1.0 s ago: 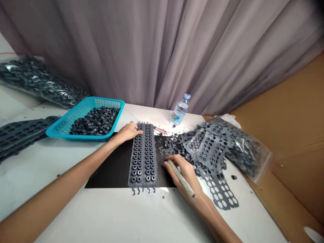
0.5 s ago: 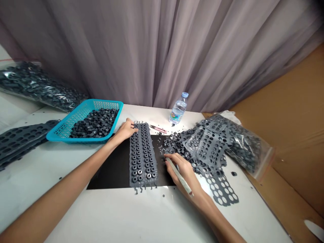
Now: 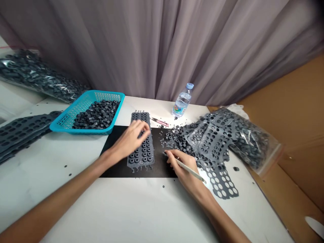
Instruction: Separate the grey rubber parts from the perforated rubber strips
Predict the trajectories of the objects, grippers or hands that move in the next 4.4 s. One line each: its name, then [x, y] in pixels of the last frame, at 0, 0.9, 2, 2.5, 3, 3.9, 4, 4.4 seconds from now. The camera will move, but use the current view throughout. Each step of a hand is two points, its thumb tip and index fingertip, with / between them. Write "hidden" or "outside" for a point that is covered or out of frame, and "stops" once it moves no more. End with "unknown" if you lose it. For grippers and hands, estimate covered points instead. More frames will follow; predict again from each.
white craft knife: [186, 168] [175, 167] [172, 175] [181, 165] [181, 167] [172, 169] stops
small grey rubber part: hidden [149, 161] [140, 140] [146, 152] [147, 152] hidden hidden hidden
left hand: [148, 132]/[148, 132] [147, 162]/[152, 162] [141, 140]/[141, 142] [145, 149]/[151, 149] [146, 151]/[153, 150] [110, 123]/[113, 120] [132, 143]/[134, 142] [143, 161]/[147, 160]
right hand: [168, 152]/[166, 159] [156, 162]/[156, 164] [155, 164]/[156, 169] [164, 153]/[163, 156] [162, 154]/[163, 158] [152, 164]/[152, 166] stops

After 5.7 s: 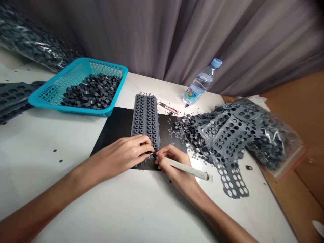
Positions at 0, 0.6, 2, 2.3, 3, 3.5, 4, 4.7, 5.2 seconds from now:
white craft knife: [183, 167] [181, 170] [188, 156] [188, 161] [189, 160] [189, 160] [188, 163] [191, 159] [191, 160]
small grey rubber part: hidden hidden [157, 147] [157, 147] [159, 148] [160, 149] [160, 144] [142, 132] hidden
right hand: [160, 156]/[159, 159] [158, 158]/[158, 162] [169, 143]/[165, 145] [167, 149]/[163, 147] [167, 152]/[165, 153] [166, 152]/[165, 153] [166, 153]/[166, 157] [169, 150]/[168, 150] [171, 150]/[168, 151]

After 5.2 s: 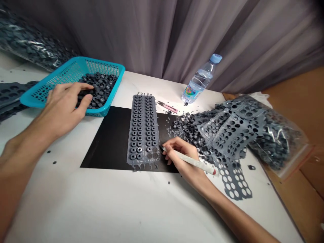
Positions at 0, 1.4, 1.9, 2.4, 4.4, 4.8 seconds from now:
white craft knife: [189, 160] [185, 165] [183, 168] [195, 158] [193, 155] [191, 156]
small grey rubber part: [149, 149] [150, 149] [152, 148] [96, 93] hidden hidden
small grey rubber part: [154, 143] [154, 143] [154, 143] [154, 143] [95, 90] [150, 140]
left hand: [93, 93]/[90, 85] [148, 149]/[152, 150] [148, 149]/[152, 151] [101, 97]/[99, 92] [89, 100]/[93, 88] [149, 136]/[153, 136]
right hand: [169, 150]/[166, 151] [159, 154]/[158, 157] [158, 155]/[159, 159] [168, 146]/[168, 146] stops

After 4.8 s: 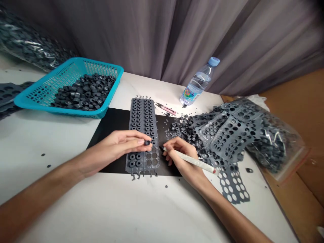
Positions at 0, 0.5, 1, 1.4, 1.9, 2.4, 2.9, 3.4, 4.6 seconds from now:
white craft knife: [189, 159] [189, 160] [188, 161] [182, 163] [181, 163] [184, 161] [187, 157] [189, 175] [185, 162]
small grey rubber part: [147, 143] [151, 147] [120, 108] hidden hidden hidden hidden hidden hidden
small grey rubber part: [148, 149] [148, 149] [148, 149] [148, 149] [149, 150] [134, 125] [150, 146] [179, 127] hidden
left hand: [146, 139]/[151, 138] [150, 143]/[157, 144] [117, 107]/[122, 106] [109, 108]/[114, 103] [148, 152]/[152, 153] [135, 120]/[136, 122] [149, 142]/[155, 143] [180, 131]/[182, 126] [152, 151]/[156, 151]
right hand: [167, 147]/[166, 148] [168, 148]/[166, 150] [167, 150]/[165, 151] [159, 154]/[157, 155] [158, 154]/[157, 156] [161, 151]/[159, 152] [166, 144]/[164, 147] [164, 155]/[162, 158] [161, 155]/[160, 156]

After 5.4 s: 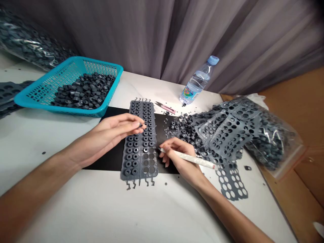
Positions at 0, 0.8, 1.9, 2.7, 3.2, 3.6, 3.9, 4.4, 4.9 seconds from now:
white craft knife: [188, 158] [184, 161] [178, 165] [183, 160] [182, 160] [184, 160] [184, 160] [179, 161] [178, 166]
small grey rubber part: [141, 125] [85, 84] hidden hidden hidden hidden hidden hidden hidden
small grey rubber part: [145, 150] [145, 150] [122, 110] hidden hidden hidden hidden hidden hidden
small grey rubber part: [151, 144] [151, 144] [151, 144] [154, 143] [154, 146] [120, 105] hidden hidden hidden
left hand: [139, 122]/[143, 120] [88, 86]/[93, 83] [123, 108]/[124, 109] [153, 143]/[156, 142] [153, 146]/[155, 150] [117, 102]/[116, 100] [98, 97]/[96, 92] [145, 146]/[151, 146] [148, 142]/[147, 148]
right hand: [163, 147]/[162, 148] [160, 151]/[159, 153] [155, 157]/[154, 159] [161, 149]/[160, 150] [160, 149]/[159, 152] [161, 148]/[160, 149] [159, 148]/[159, 150] [155, 150]/[154, 153] [156, 153]/[154, 157]

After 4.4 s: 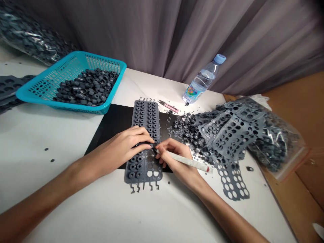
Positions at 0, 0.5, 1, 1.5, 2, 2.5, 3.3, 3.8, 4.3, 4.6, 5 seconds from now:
white craft knife: [183, 160] [183, 165] [185, 161] [185, 161] [183, 162] [191, 154] [188, 154] [190, 154] [186, 157] [186, 157] [182, 158]
small grey rubber part: [152, 145] [154, 145] [155, 146] [155, 148] [122, 95] hidden hidden hidden hidden hidden hidden
small grey rubber part: [156, 141] [156, 141] [156, 141] [156, 141] [156, 141] [156, 141] [160, 142] [95, 87] hidden hidden hidden
small grey rubber part: [152, 141] [152, 141] [152, 141] [152, 141] [152, 141] [152, 141] [152, 141] [152, 141] [153, 143] [155, 143] [136, 105]
left hand: [148, 144]/[155, 145] [152, 141]/[151, 147] [150, 143]/[155, 149] [152, 148]/[154, 151] [122, 100]/[121, 99] unknown
right hand: [159, 149]/[158, 151] [160, 152]/[158, 156] [160, 148]/[160, 152] [160, 150]/[160, 152] [160, 151]/[159, 154] [168, 144]/[167, 145] [166, 146]/[164, 147] [167, 143]/[166, 145] [161, 148]/[161, 148] [161, 147]/[161, 149] [162, 149]/[161, 152]

